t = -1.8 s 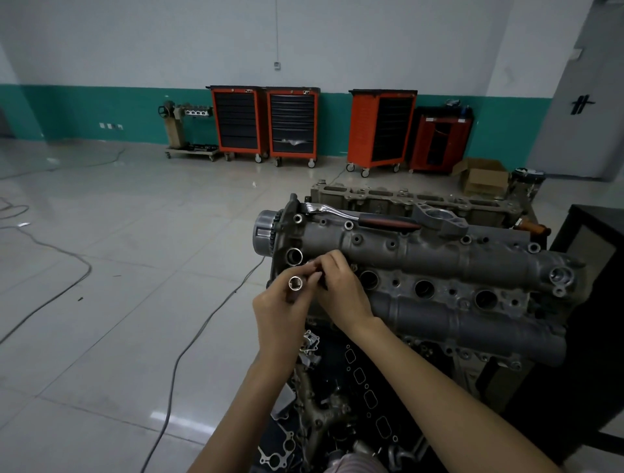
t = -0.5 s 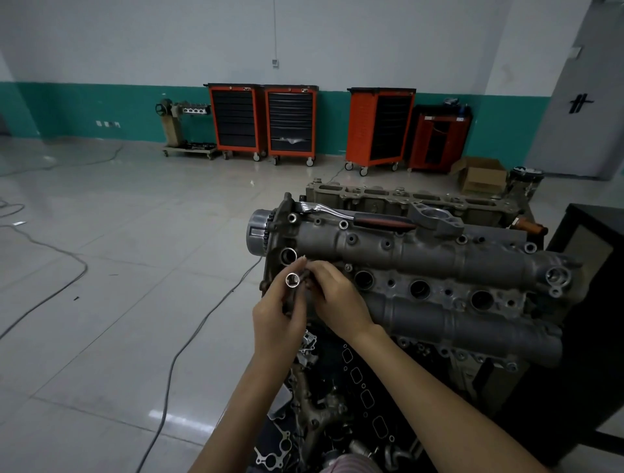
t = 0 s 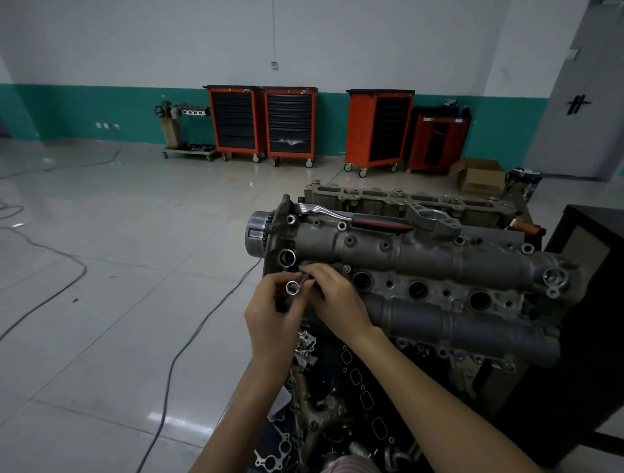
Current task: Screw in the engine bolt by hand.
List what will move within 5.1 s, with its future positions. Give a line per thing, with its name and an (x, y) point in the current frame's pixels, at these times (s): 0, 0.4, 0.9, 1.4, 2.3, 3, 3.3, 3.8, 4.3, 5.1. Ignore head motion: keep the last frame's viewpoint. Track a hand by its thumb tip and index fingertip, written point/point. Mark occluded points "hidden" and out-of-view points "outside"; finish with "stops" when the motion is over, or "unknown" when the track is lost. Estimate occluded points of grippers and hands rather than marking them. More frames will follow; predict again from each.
chrome socket extension bar: (296, 286) (301, 297) (296, 287) (289, 294) (312, 311) (279, 292) (286, 294) (289, 300) (301, 305) (297, 298)
left hand: (309, 284)/(303, 276) (321, 288)/(305, 282) (310, 286)/(302, 277) (302, 290)/(298, 270) (325, 297)/(315, 289) (297, 281)/(294, 274) (304, 283)/(301, 275) (306, 289)/(306, 280) (309, 296)/(312, 284) (309, 292)/(313, 277)
right hand: (310, 284)/(302, 267) (310, 285)/(316, 281) (308, 284)/(308, 272) (308, 285)/(303, 268) (299, 280)/(303, 279) (318, 284)/(324, 270) (321, 284)/(325, 273) (321, 285)/(323, 277) (320, 285)/(319, 274) (307, 288)/(303, 276)

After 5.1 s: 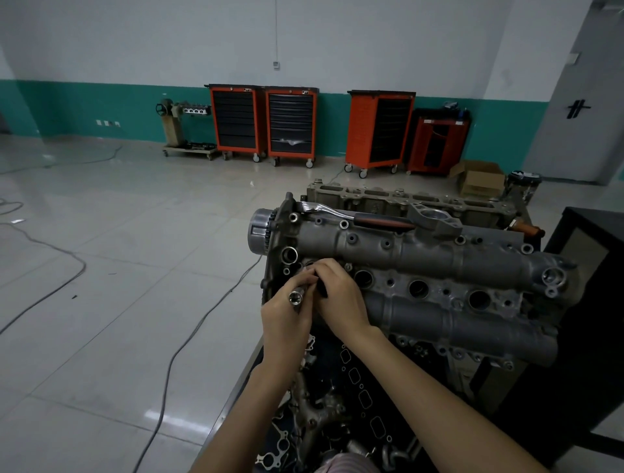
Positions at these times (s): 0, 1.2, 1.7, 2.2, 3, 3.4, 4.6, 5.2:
chrome socket extension bar: (298, 295) (297, 280) (302, 292) (306, 290) (305, 291) (304, 292) (287, 281) hidden
left hand: (311, 289)/(315, 274) (312, 277)/(305, 260) (308, 290)/(313, 274) (321, 285)/(319, 265) (316, 261)/(307, 295) (315, 292)/(307, 284) (295, 280)/(302, 273) (308, 269)/(300, 275)

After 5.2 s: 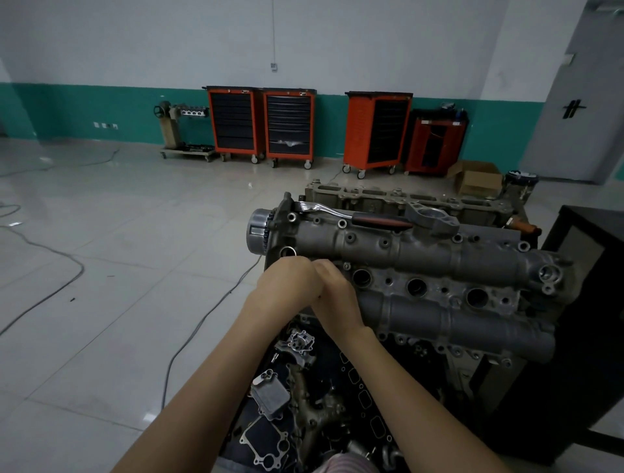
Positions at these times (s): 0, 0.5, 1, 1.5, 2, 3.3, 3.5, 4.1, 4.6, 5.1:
chrome socket extension bar: hidden hidden hidden hidden (296, 282) (292, 282) (290, 288) (291, 285) (290, 289) (288, 292)
left hand: (306, 268)/(298, 274) (302, 265)/(297, 286) (295, 267)/(289, 288) (299, 277)/(302, 265) (309, 270)/(297, 290) (300, 274)/(289, 295) (300, 286)/(301, 284) (300, 274)/(286, 290) (308, 287)/(303, 277) (318, 287)/(304, 267)
right hand: (306, 280)/(301, 272) (309, 278)/(303, 274) (303, 281)/(304, 264) (304, 278)/(302, 273) (304, 278)/(308, 269) (300, 277)/(308, 258) (302, 279)/(308, 257) (300, 281)/(299, 260) (303, 280)/(310, 276) (310, 287)/(299, 268)

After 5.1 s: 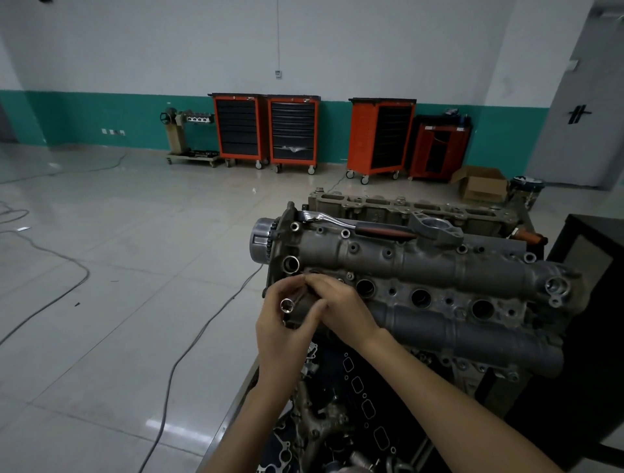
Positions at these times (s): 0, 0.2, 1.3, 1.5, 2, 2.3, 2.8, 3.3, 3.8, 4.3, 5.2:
chrome socket extension bar: (291, 302) (290, 300) (295, 294) (302, 294) (302, 294) (300, 295) (302, 294) (304, 290) (300, 292) stops
left hand: (321, 298)/(307, 278) (308, 291)/(308, 279) (310, 296)/(298, 262) (309, 298)/(306, 287) (304, 298)/(313, 275) (315, 292)/(313, 275) (305, 293)/(322, 270) (316, 286)/(286, 293) (308, 287)/(288, 294) stops
right hand: (313, 297)/(302, 278) (307, 292)/(302, 277) (312, 293)/(306, 274) (308, 291)/(312, 283) (314, 294)/(309, 272) (312, 287)/(314, 286) (311, 291)/(314, 269) (310, 286)/(315, 285) (312, 288)/(310, 276) (309, 286)/(310, 266) (313, 287)/(311, 274)

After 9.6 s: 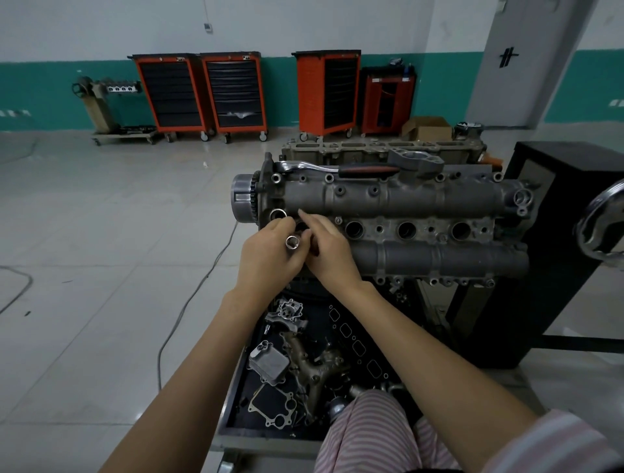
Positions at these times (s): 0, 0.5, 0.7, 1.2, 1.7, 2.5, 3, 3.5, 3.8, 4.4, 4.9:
right hand: (301, 243)/(299, 213) (302, 239)/(308, 215) (303, 241)/(296, 219) (303, 236)/(304, 229) (302, 236)/(300, 230) (301, 243)/(300, 220) (301, 238)/(306, 233) (306, 236)/(303, 237) (301, 241)/(301, 218) (300, 242)/(299, 218) (304, 241)/(308, 238)

